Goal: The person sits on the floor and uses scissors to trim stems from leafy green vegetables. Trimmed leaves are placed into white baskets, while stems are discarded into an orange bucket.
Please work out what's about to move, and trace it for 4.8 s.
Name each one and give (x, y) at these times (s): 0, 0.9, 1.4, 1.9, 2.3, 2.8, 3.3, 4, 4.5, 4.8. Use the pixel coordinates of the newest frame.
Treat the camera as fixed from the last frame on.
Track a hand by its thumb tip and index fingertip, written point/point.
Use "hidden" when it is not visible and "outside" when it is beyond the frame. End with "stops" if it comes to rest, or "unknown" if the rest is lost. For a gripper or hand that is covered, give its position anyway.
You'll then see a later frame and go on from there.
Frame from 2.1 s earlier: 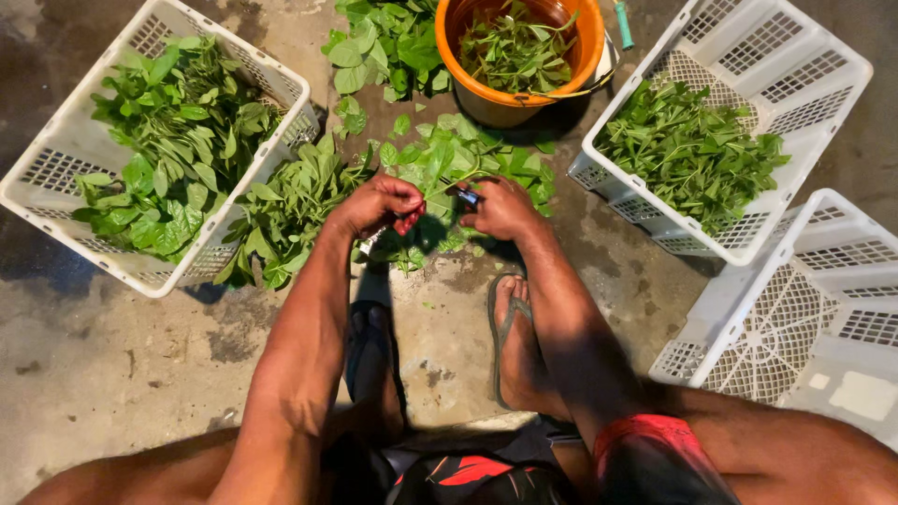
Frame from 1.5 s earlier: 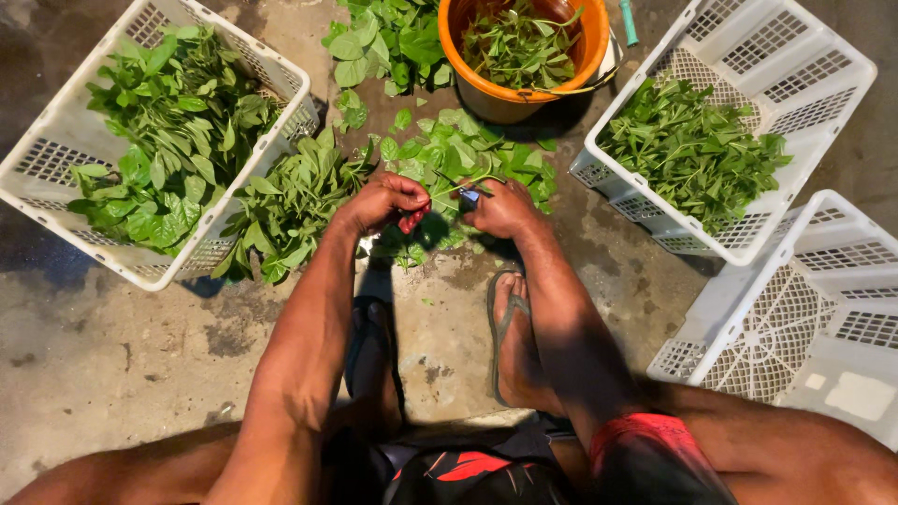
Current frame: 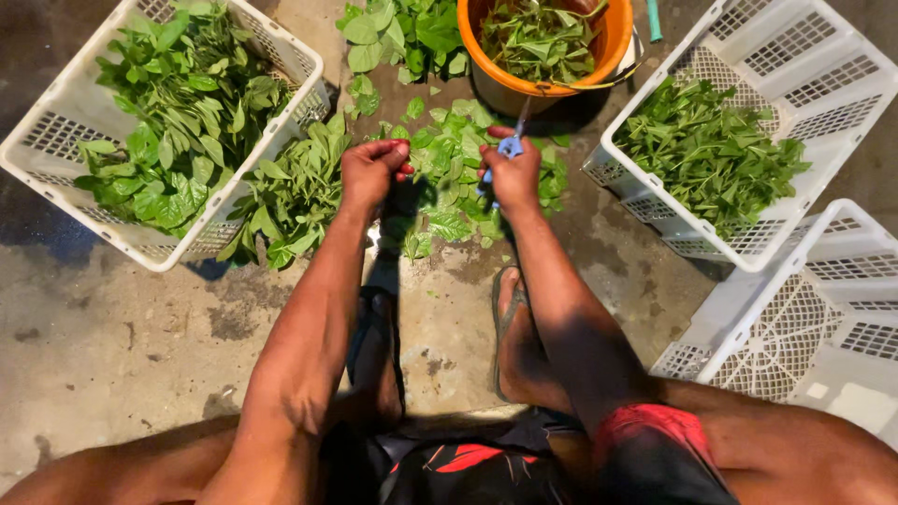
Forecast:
blue-handled scissors: (512, 144) (474, 144) (454, 165) (434, 232) (426, 244) (434, 266) (438, 227) (499, 172) (494, 178) (489, 178)
leafy green sprig: hidden hidden hidden hidden hidden hidden (370, 162) (461, 190) (453, 185) (447, 187)
left hand: (406, 147)/(407, 143) (411, 137)/(420, 145) (408, 163)/(412, 172) (411, 291)/(416, 285) (405, 265)/(398, 271) (409, 282)/(403, 285) (378, 198)/(373, 193) (466, 198)/(466, 179) (427, 185)/(427, 147) (435, 196)/(436, 184)
right hand: (484, 150)/(490, 132) (448, 154)/(448, 136) (440, 187)/(442, 181) (427, 252)/(430, 244) (417, 255)/(424, 254) (435, 288)/(434, 280) (428, 245)/(427, 240) (477, 180)/(483, 166) (478, 203)/(476, 187) (477, 205)/(471, 190)

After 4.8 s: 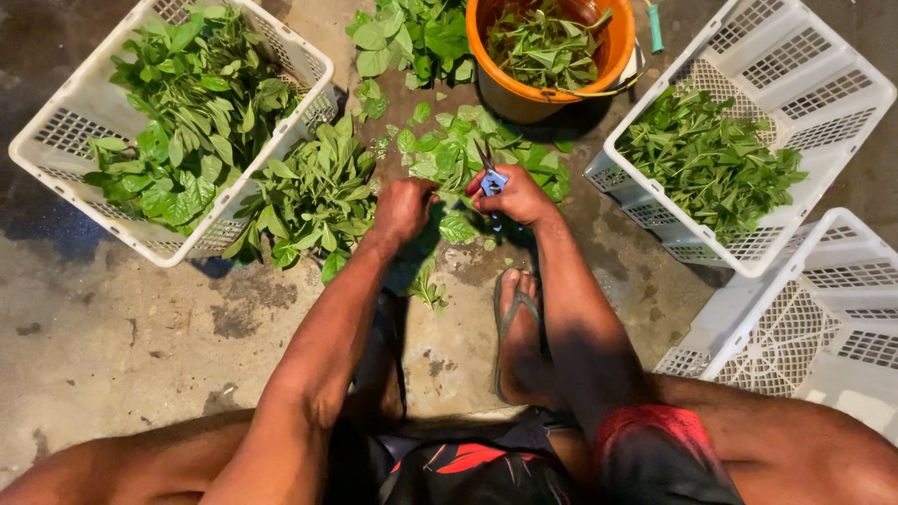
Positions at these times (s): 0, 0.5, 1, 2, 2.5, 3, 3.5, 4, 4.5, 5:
blue-handled scissors: (491, 180) (509, 164) (467, 180) (476, 179) (486, 171) (486, 154) (521, 129) (490, 156) (465, 177) (460, 186)
leafy green sprig: (449, 188) (430, 166) (433, 154) (446, 160) (457, 181) (459, 183) hidden hidden hidden hidden
leafy green sprig: hidden hidden hidden hidden hidden hidden hidden (328, 154) (373, 109) (408, 118)
left hand: (436, 197)/(438, 185) (416, 184)/(420, 173) (411, 163)/(410, 157) (432, 173)/(431, 164) (434, 187)/(436, 180) (445, 197)/(445, 195) (334, 175)/(316, 179) (307, 175)/(305, 177) (373, 147)/(373, 151) (407, 148)/(412, 142)
right hand: (479, 207)/(472, 192) (490, 183)/(485, 163) (458, 203)/(464, 185) (470, 209)/(469, 184) (476, 198)/(479, 185) (457, 162)/(467, 166) (494, 117)/(502, 107) (463, 154)/(466, 148) (444, 189)/(446, 181) (457, 202)/(459, 187)

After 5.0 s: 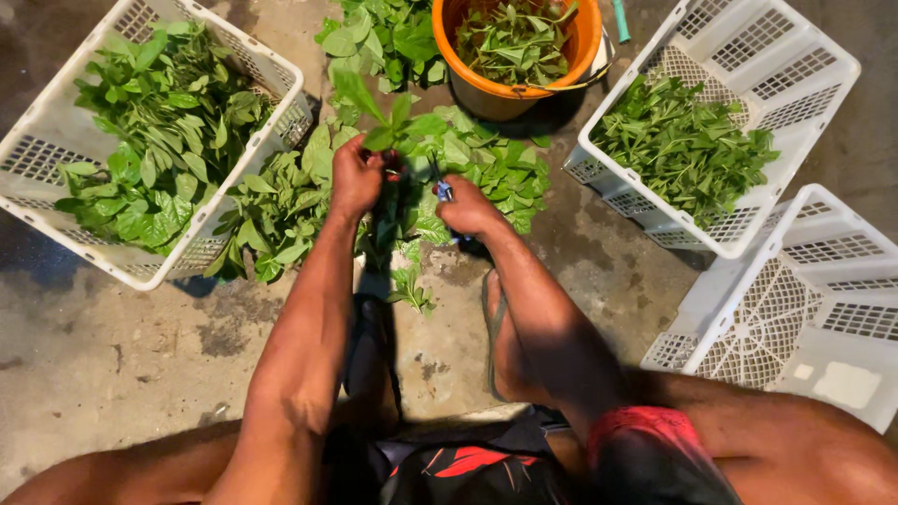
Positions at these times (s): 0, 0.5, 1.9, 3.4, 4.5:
blue-handled scissors: (442, 188) (455, 176) (480, 165) (466, 181) (455, 197)
leafy green sprig: (384, 123) (423, 146) (441, 147) (443, 200) (434, 182)
left hand: (386, 154)/(390, 147) (398, 151)/(397, 147) (411, 165)/(413, 159) (441, 199)/(449, 199) (422, 184)/(421, 179)
right hand: (441, 205)/(442, 189) (447, 200)/(457, 183) (481, 200)/(486, 173) (444, 190)/(448, 187) (450, 213)/(455, 209)

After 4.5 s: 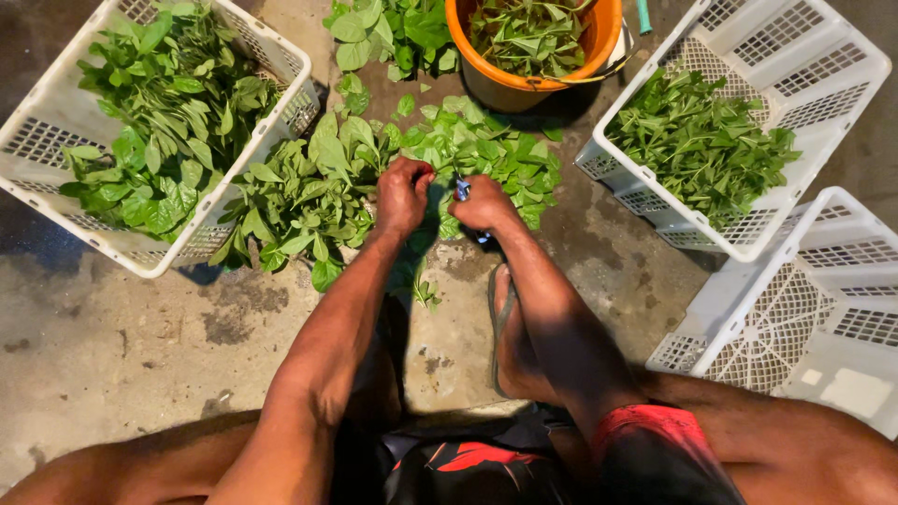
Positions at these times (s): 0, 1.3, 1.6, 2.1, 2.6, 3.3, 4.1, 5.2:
blue-handled scissors: (462, 189) (498, 121) (563, 77) (434, 216) (466, 197) (453, 225) (468, 180) (481, 175)
leafy green sprig: (441, 174) (476, 109) hidden hidden hidden hidden hidden hidden
leafy green sprig: hidden hidden hidden (412, 230) (434, 223) (420, 247) (441, 196) (444, 156)
left hand: (429, 176)/(428, 170) (401, 169)/(404, 168) (388, 207)/(383, 203) (392, 244)/(395, 240) (425, 239)/(417, 248) (405, 274)/(407, 270) (428, 194)/(428, 200) (426, 175)/(427, 168)
right hand: (456, 206)/(461, 202) (469, 127)/(478, 125) (529, 69)/(543, 56) (432, 231)/(431, 222) (455, 219)/(451, 209) (445, 257)/(447, 235) (451, 201)/(455, 189) (482, 201)/(472, 178)

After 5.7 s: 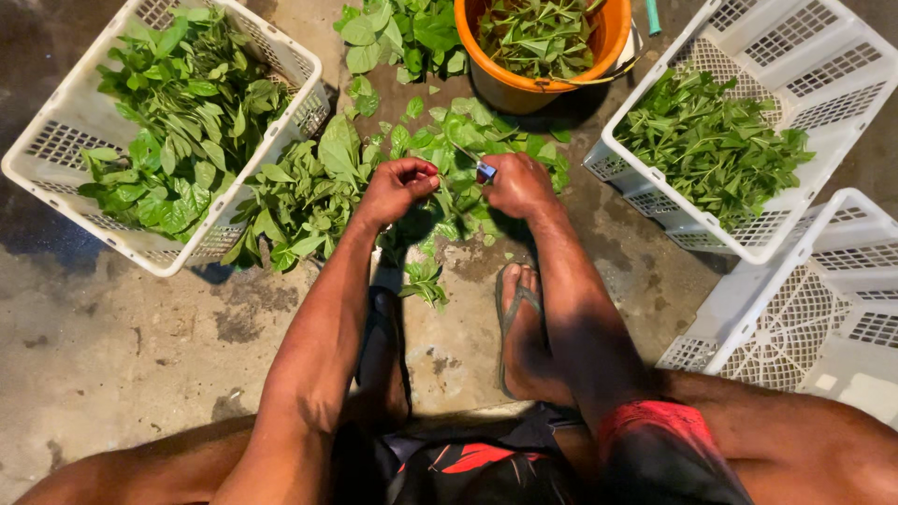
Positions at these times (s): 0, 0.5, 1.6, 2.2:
blue-handled scissors: (484, 170) (459, 178) (459, 181) (466, 173)
leafy green sprig: (452, 157) (415, 142) (411, 143) (429, 153)
left hand: (436, 182)/(435, 176) (405, 154)/(400, 146) (394, 149)/(396, 146) (406, 148)/(404, 148)
right hand: (485, 190)/(484, 178) (448, 203)/(444, 191) (455, 209)/(459, 189) (468, 194)/(469, 168)

